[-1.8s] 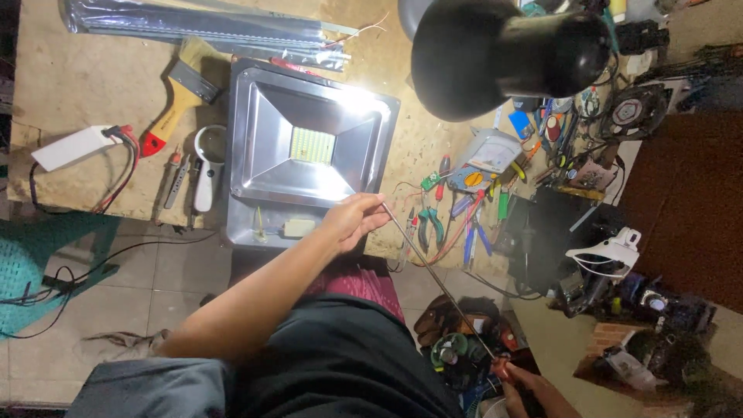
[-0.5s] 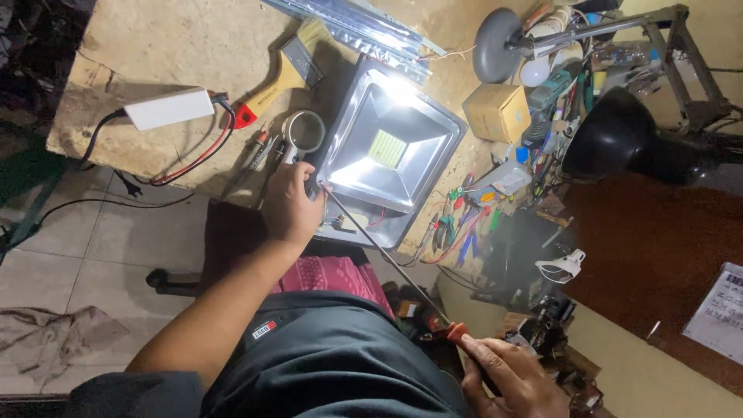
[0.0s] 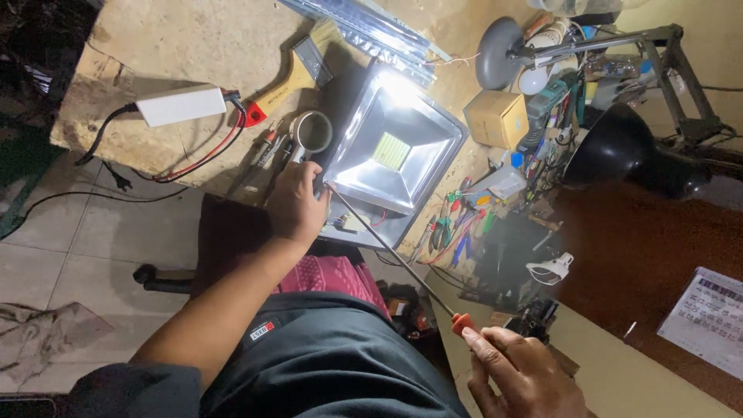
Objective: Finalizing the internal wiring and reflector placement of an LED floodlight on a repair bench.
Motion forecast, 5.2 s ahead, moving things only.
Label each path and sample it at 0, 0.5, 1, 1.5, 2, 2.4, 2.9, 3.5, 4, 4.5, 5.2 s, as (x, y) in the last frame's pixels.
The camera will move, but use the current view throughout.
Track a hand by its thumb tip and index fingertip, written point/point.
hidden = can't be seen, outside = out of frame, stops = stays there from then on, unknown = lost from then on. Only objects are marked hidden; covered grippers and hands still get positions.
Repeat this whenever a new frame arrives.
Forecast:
long screwdriver with red and black handle: (424, 286) (433, 277) (437, 274) (449, 265) (440, 269) (437, 265) (442, 266) (447, 271) (441, 273) stops
left hand: (325, 188)/(316, 173) (324, 187)/(316, 164) (323, 186)/(315, 165) (327, 184)/(322, 174) (315, 183)/(324, 184) (313, 182)/(324, 186) (325, 191)/(325, 182) (329, 192)/(324, 179) stops
right hand: (477, 366)/(466, 326) (499, 359)/(524, 313) (498, 348)/(511, 324) (503, 324)/(494, 288) (492, 322)/(479, 301) (503, 325)/(470, 289) (517, 330)/(472, 290) (509, 328)/(481, 288) (504, 331)/(475, 297) (491, 314)/(480, 299) (495, 320)/(475, 296)

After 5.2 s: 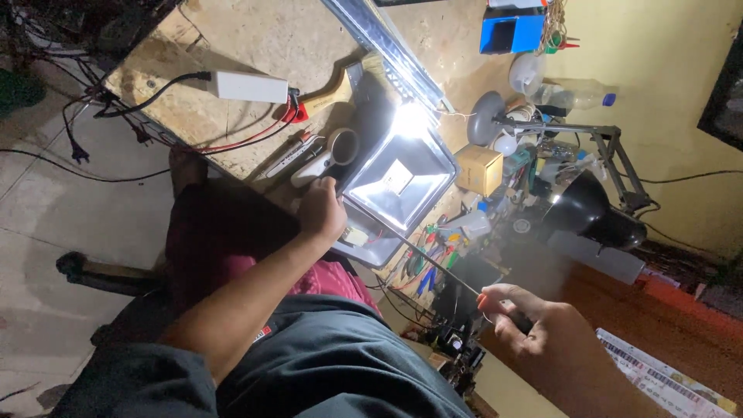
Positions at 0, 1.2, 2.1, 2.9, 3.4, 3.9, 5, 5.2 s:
long screwdriver with red and black handle: (453, 276) (425, 304) (435, 306) (423, 315) (409, 310) (389, 306) (402, 282) (404, 280)
left hand: (339, 197)/(336, 183) (353, 216)/(355, 193) (353, 226)/(355, 192) (440, 223)/(425, 226) (419, 216)/(412, 215) (389, 202)/(387, 204) (366, 177)/(368, 179) (367, 177)/(370, 178)
right hand: (500, 322)/(481, 302) (432, 359)/(433, 349) (438, 349)/(437, 336) (433, 368)/(436, 356) (427, 362)/(426, 349) (415, 356)/(412, 341) (412, 333)/(407, 320) (413, 333)/(409, 320)

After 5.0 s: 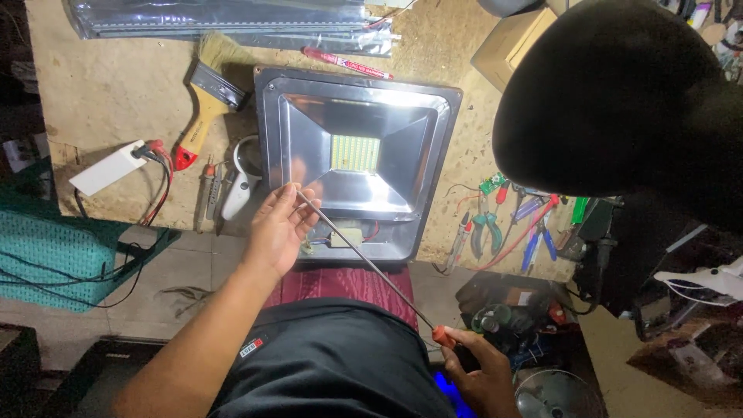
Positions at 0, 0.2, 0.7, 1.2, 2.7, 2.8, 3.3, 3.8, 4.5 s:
long screwdriver with red and black handle: (397, 293) (397, 291) (397, 291) (362, 295) (334, 276) (339, 277) (315, 290) (284, 296) (275, 292)
left hand: (293, 189)/(300, 188) (293, 188)/(301, 186) (295, 185)/(304, 183) (267, 192)/(276, 193) (266, 180)/(276, 184) (269, 182)/(277, 185) (161, 225)/(176, 222) (134, 257)/(144, 253) (143, 231)/(152, 230)
right hand: (447, 349)/(445, 329) (446, 349)/(445, 330) (444, 352)/(443, 331) (404, 212)/(406, 205) (557, 219)/(558, 206) (560, 207)/(563, 196) (377, 234)/(373, 223) (229, 200)/(226, 199) (229, 199)/(219, 184)

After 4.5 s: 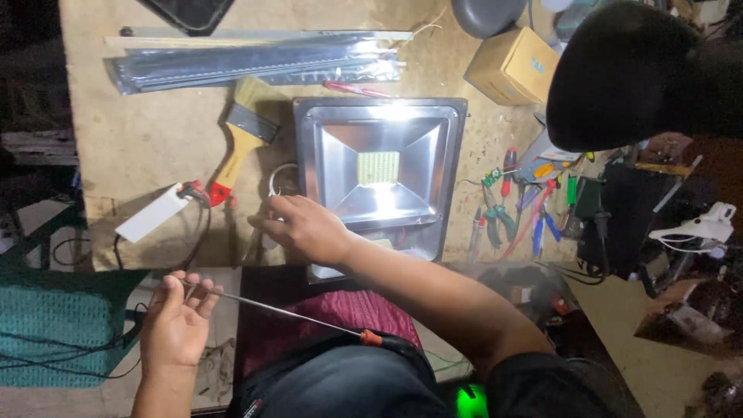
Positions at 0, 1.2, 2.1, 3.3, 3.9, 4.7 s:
long screwdriver with red and black handle: (309, 319) (368, 279) (365, 278) stops
metal tweezers: (265, 223) (416, 209) (415, 215) (410, 214) stops
left hand: (174, 279)/(182, 277) (291, 209)/(300, 211) stops
right hand: (266, 230)/(255, 217) (409, 209)/(416, 198) (409, 205)/(411, 199) (405, 206)/(404, 198) (405, 204)/(406, 199) (398, 206)/(399, 200)

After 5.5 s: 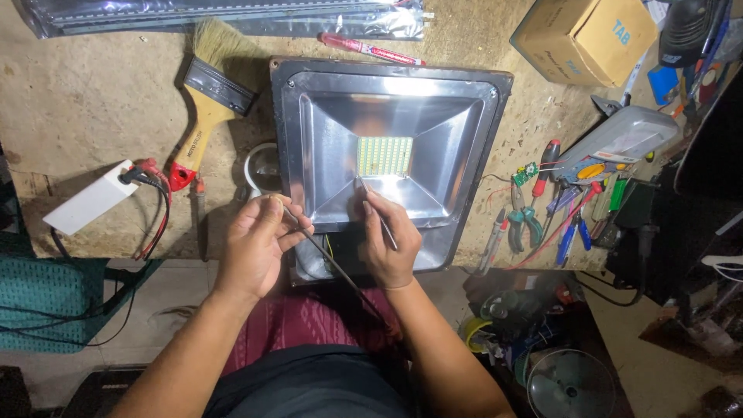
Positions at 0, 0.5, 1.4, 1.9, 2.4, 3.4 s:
long screwdriver with red and black handle: (351, 282) (353, 284) (359, 284) (356, 281) (359, 283) (384, 348)
metal tweezers: (377, 214) (395, 223) (405, 211) (406, 207) (410, 210) (484, 237)
left hand: (274, 200)/(287, 200) (273, 200)/(286, 201) (271, 200)/(283, 199) (271, 200)/(282, 199) (270, 200)/(281, 199) (256, 236)/(268, 237)
right hand: (367, 206)/(367, 194) (380, 212)/(382, 199) (389, 231)/(381, 219) (390, 232)/(382, 219) (387, 236)/(385, 221) outside/(452, 372)

